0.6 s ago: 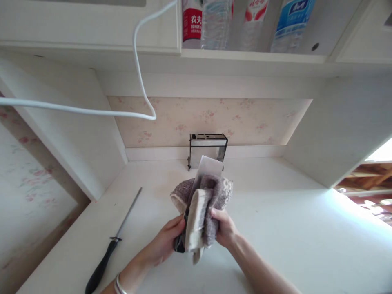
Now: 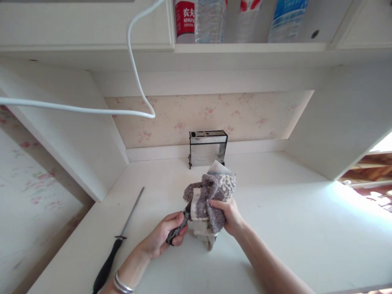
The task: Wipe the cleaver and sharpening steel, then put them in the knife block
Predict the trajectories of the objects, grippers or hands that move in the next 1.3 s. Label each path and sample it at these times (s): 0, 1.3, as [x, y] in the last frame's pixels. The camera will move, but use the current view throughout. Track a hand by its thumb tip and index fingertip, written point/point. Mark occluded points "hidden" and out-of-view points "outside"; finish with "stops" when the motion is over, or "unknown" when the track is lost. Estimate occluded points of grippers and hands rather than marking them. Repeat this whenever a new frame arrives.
cleaver with dark handle: [189, 212] [189, 182]
left hand: [184, 215]/[187, 225] [183, 214]/[183, 206]

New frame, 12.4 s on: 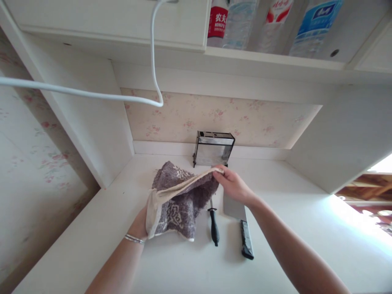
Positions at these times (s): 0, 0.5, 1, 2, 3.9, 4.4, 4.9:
cleaver with dark handle: [238, 212] [238, 212] [238, 212] [238, 212] [238, 212] [238, 212] [246, 190]
gray-brown patterned towel: [179, 200] [212, 184] [203, 172] [168, 210] [300, 227] [296, 224] [296, 224]
right hand: [213, 173]/[207, 173] [202, 118]/[200, 127] [217, 111]/[212, 120] [191, 185]/[190, 186] [300, 214]/[296, 205] [261, 236]/[242, 226] [251, 204]/[251, 203]

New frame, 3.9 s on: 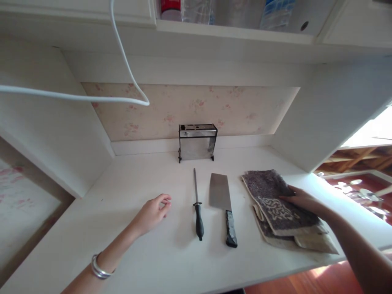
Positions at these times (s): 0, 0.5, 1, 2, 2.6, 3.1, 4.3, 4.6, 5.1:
cleaver with dark handle: [223, 202] [223, 202] [227, 182] hidden [211, 120] [212, 124] stops
black-handled sharpening steel: [197, 204] [197, 204] [197, 204] [197, 204] [197, 204] [197, 204] [184, 102] [184, 97] [192, 94]
left hand: [171, 203]/[171, 201] [170, 203]/[171, 205] [168, 205]/[171, 207] [167, 207]/[170, 211] [167, 206]/[170, 210] [167, 206]/[171, 209] [190, 97]/[185, 97] [187, 89]/[182, 90] [197, 88]/[192, 90]
right hand: [281, 197]/[278, 189] [244, 224]/[226, 217] [231, 195]/[232, 193] unknown

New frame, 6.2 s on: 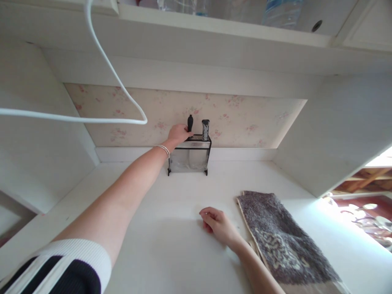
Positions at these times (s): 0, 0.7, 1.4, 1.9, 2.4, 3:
cleaver with dark handle: [205, 135] [205, 135] [275, 140] [281, 146] stops
black-handled sharpening steel: [189, 134] [190, 136] [251, 142] [258, 147] stops
black and steel knife block: [189, 155] [189, 154] [247, 162] [252, 167] [249, 171] [249, 171]
left hand: [195, 134]/[190, 134] [171, 149]/[174, 147] [232, 182]/[223, 153] [230, 192]/[228, 174] [151, 234]/[151, 233] [147, 233]/[148, 234]
right hand: [202, 213]/[200, 218] [211, 138]/[209, 140] [274, 147]/[272, 146] [276, 164]/[282, 160] [156, 218]/[155, 217] [149, 219]/[146, 225]

